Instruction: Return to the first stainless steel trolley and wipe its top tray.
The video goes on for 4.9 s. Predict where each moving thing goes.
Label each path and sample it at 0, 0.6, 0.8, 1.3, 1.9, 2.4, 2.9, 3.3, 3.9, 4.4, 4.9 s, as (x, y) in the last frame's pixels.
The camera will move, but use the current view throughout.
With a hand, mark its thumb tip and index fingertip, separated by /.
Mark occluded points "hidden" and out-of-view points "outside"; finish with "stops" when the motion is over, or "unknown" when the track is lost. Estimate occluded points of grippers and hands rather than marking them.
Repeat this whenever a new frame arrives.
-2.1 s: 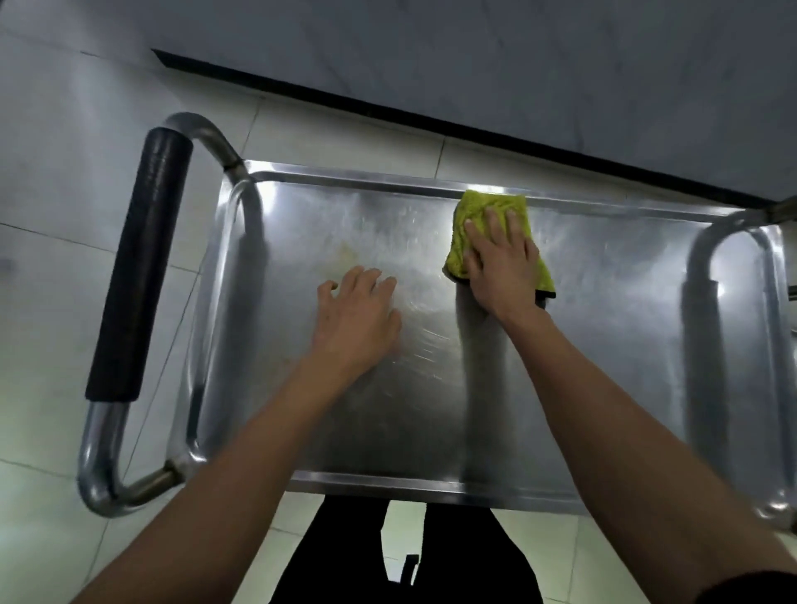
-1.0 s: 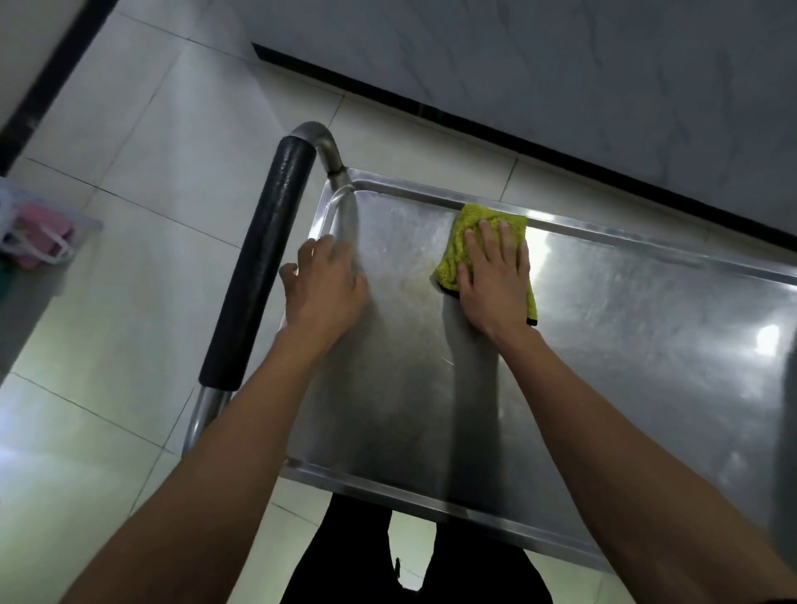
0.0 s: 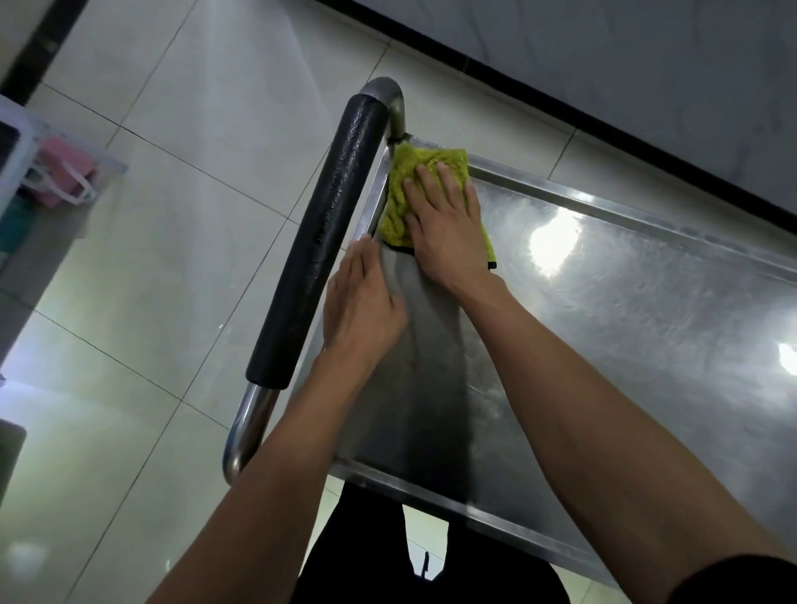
yellow-green cleaning cloth: (431, 202) (564, 295) (633, 332) (703, 374) (561, 333) (405, 285) (438, 306) (584, 378) (687, 429) (536, 393) (384, 351)
left hand: (388, 288)/(371, 239) (472, 326)/(464, 294) (506, 336)/(496, 306) (570, 399)/(558, 370) (423, 362)/(416, 331) (351, 361)/(342, 326) (366, 363)/(347, 318) (510, 405)/(503, 369) (552, 416)/(545, 390) (420, 422)/(415, 392) (337, 427)/(324, 373)
right hand: (413, 212)/(412, 178) (549, 305)/(555, 268) (616, 343)/(625, 305) (683, 380)/(691, 344) (541, 342)/(544, 305) (384, 304)/(375, 270) (421, 319)/(420, 282) (567, 391)/(572, 351) (666, 441)/(674, 401) (514, 408)/(515, 368) (368, 374)/(357, 333)

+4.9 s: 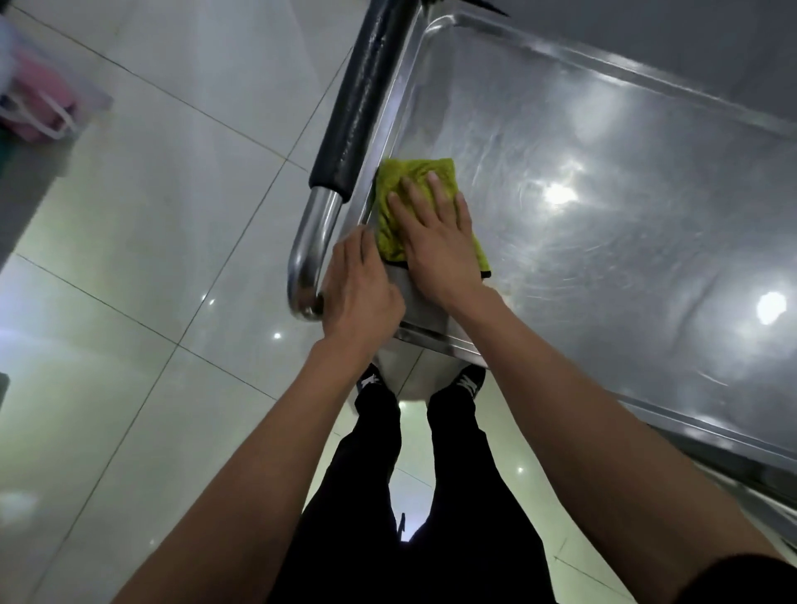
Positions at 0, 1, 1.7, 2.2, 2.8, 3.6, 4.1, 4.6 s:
yellow-green cleaning cloth: (423, 213) (655, 314) (597, 351) (462, 304) (368, 255) (365, 243) (353, 243) (362, 228)
left hand: (380, 282)/(366, 230) (551, 308)/(532, 288) (512, 328)/(514, 300) (368, 344)/(365, 326) (328, 343)/(335, 324) (342, 335)/(339, 315) (337, 330)/(340, 318) (351, 308)/(347, 308)
right hand: (407, 236)/(396, 196) (639, 328)/(645, 291) (577, 368)/(576, 327) (443, 324)/(436, 283) (349, 273)/(342, 237) (357, 271)/(344, 243) (347, 269)/(327, 247) (355, 249)/(338, 226)

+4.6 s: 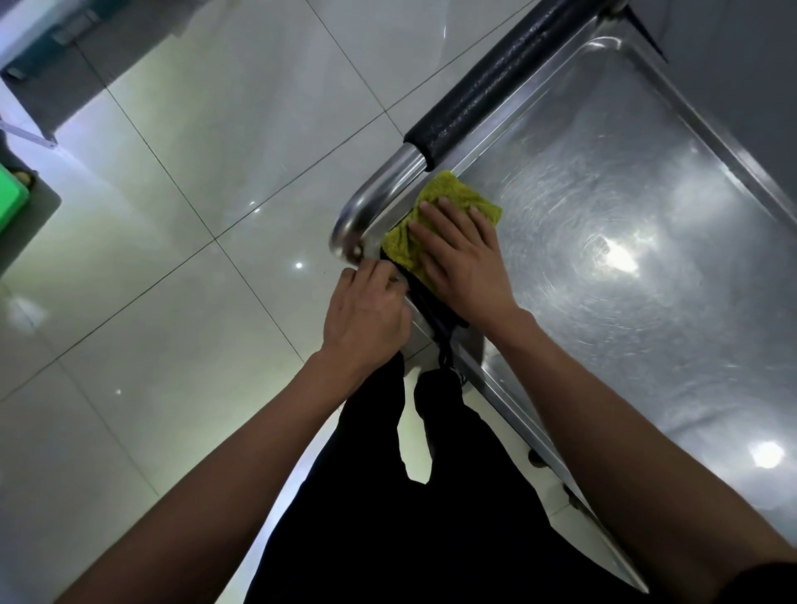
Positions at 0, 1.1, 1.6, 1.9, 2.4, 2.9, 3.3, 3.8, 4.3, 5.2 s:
yellow-green cleaning cloth: (440, 229) (624, 78) (666, 89) (664, 94) (569, 233) (492, 304) (579, 277) (721, 152) (641, 248) (617, 326)
left hand: (397, 298)/(392, 295) (521, 234)/(519, 210) (542, 198)/(536, 189) (519, 191)/(536, 177) (514, 191)/(526, 179) (519, 202)/(523, 181) (560, 204)/(565, 200) (575, 198)/(575, 194) (564, 212)/(579, 185) (608, 248)/(610, 247)
right hand: (425, 246)/(419, 217) (610, 85)/(612, 52) (640, 103)/(673, 52) (644, 83)/(676, 60) (544, 231)/(570, 205) (471, 304)/(499, 277) (560, 278)/(593, 252) (706, 149)/(744, 122) (617, 250)/(650, 222) (603, 325)/(637, 302)

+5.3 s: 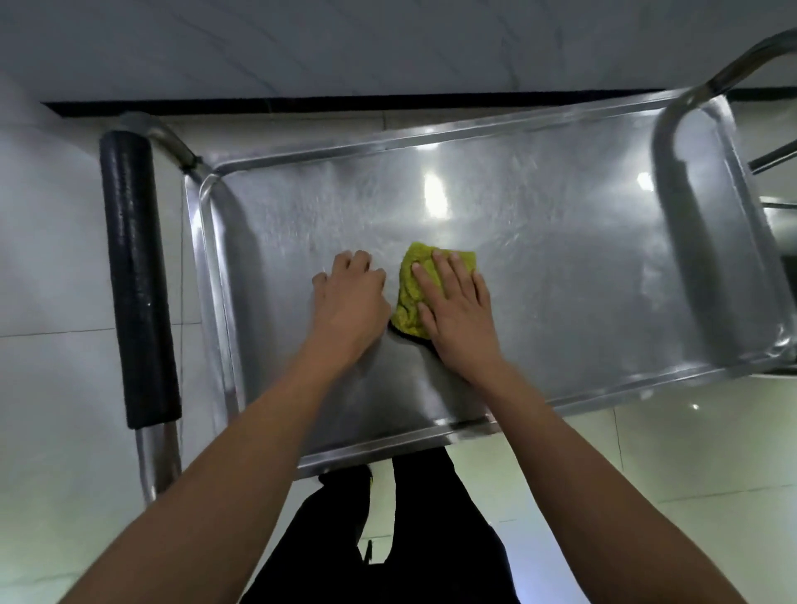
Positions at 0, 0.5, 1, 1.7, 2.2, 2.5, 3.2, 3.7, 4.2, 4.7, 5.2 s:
yellow-green cleaning cloth: (435, 293) (399, 165) (470, 329) (493, 340) (465, 180) (451, 149) (545, 372) (550, 332) (521, 161) (552, 228) (610, 370)
left hand: (373, 296)/(376, 290) (374, 285)/(377, 284) (379, 304)/(374, 272) (430, 291)/(433, 265) (430, 277)/(431, 263) (431, 276)/(431, 264) (449, 299)/(437, 275) (490, 269)/(489, 255) (499, 265)/(487, 248) (492, 263)/(486, 237) (502, 285)/(491, 252)
right hand: (426, 305)/(423, 267) (392, 175)/(384, 143) (463, 345)/(455, 307) (487, 348)/(482, 310) (459, 189)/(451, 156) (445, 161)/(438, 128) (538, 387)/(533, 347) (546, 345)/(539, 305) (516, 168)/(510, 135) (548, 242)/(540, 207) (605, 380)/(602, 340)

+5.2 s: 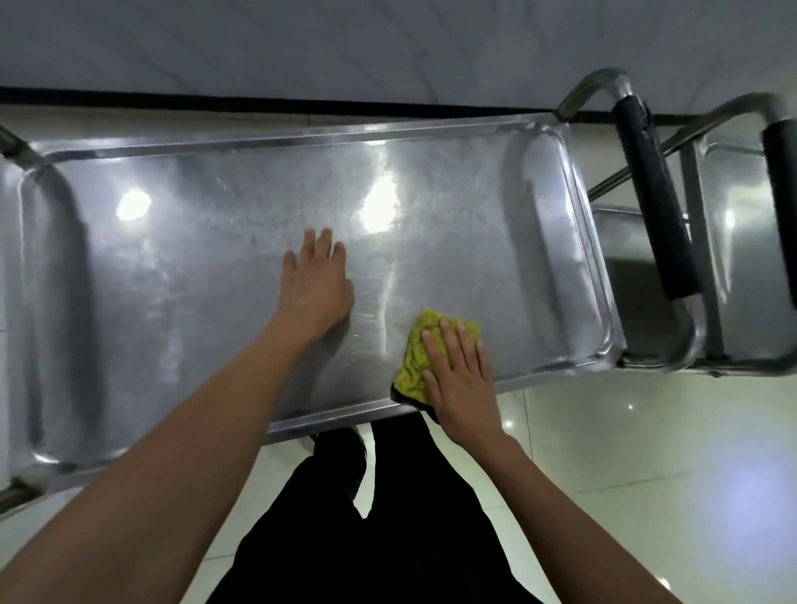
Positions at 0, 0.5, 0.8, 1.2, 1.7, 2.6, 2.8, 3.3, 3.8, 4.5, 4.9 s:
yellow-green cleaning cloth: (437, 360) (437, 293) (420, 180) (408, 134) (479, 314) (477, 192) (469, 137) (517, 235) (551, 327) (532, 167) (533, 156)
left hand: (339, 278)/(334, 247) (368, 233)/(371, 233) (368, 225)/(371, 220) (372, 222)/(372, 212) (385, 246)/(378, 245) (426, 233)/(425, 215) (424, 229)/(422, 216) (440, 231)/(425, 208) (476, 253)/(485, 223) (488, 256)/(481, 228) (487, 258)/(481, 230)
right hand: (432, 370)/(432, 332) (430, 302)/(430, 268) (411, 190)/(408, 159) (403, 144)/(398, 114) (472, 324)/(471, 288) (469, 202)/(469, 168) (462, 145)/(463, 112) (509, 246)/(514, 211) (546, 338)/(552, 302) (524, 167)/(531, 136) (525, 160)/(532, 130)

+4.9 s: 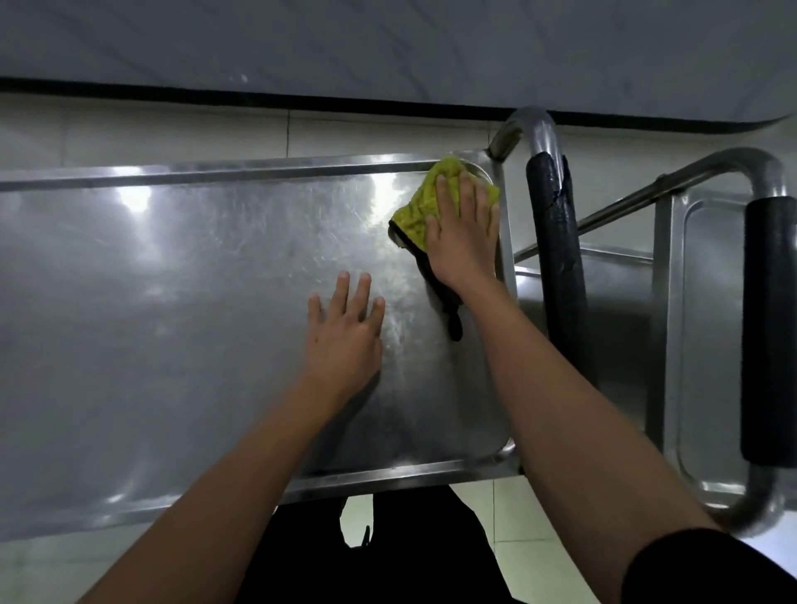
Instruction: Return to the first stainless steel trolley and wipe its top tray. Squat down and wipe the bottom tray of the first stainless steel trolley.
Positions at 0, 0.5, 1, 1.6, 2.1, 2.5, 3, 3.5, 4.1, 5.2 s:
yellow-green cleaning cloth: (446, 210) (458, 411) (431, 465) (399, 517) (238, 584) (213, 529) (209, 430) (208, 416) (196, 416) (98, 423)
left hand: (372, 334)/(374, 297) (383, 347)/(377, 295) (356, 435)/(356, 418) (266, 597)/(274, 551) outside (97, 573)/(108, 546) (136, 476)/(141, 455) (133, 466)/(144, 451) (112, 472)/(113, 458) (110, 478)/(102, 465)
right hand: (433, 216)/(448, 178) (445, 418)/(464, 377) (406, 486)/(431, 440) (394, 547)/(385, 508) outside/(229, 581) (211, 544)/(206, 517) (210, 443)/(204, 418) (201, 423)/(199, 405) (191, 425)/(188, 407) (94, 434)/(81, 421)

